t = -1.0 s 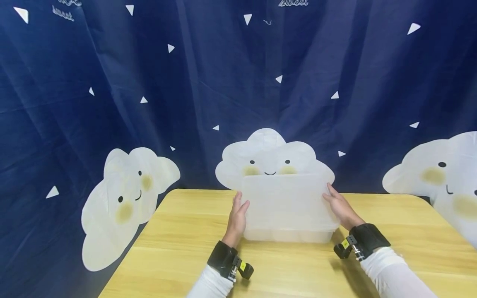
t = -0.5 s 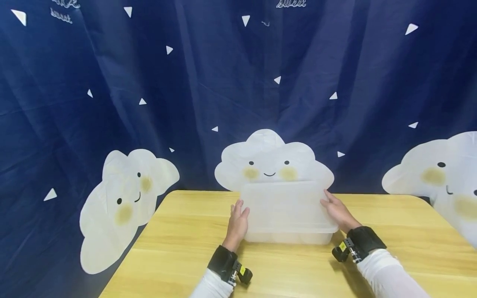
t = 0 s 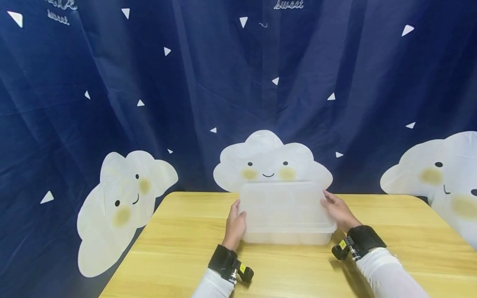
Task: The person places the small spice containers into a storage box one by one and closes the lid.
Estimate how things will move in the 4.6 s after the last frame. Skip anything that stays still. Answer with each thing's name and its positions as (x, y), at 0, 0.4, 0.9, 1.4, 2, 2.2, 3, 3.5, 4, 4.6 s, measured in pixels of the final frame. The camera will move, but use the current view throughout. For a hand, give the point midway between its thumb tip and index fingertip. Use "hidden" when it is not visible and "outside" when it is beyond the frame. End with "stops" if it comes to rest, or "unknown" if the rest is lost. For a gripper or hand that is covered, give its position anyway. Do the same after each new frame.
translucent plastic lid: (285, 206) (285, 207) (286, 210) (287, 218) stops
translucent plastic storage box: (286, 230) (286, 230) (287, 235) (287, 242) stops
left hand: (239, 206) (240, 206) (240, 208) (244, 212) (246, 203) (245, 203) (246, 200) (246, 200) (240, 201) (240, 217)
right hand: (323, 195) (322, 199) (324, 206) (326, 210) (321, 203) (320, 195) (312, 197) (315, 199) (320, 206) (334, 219)

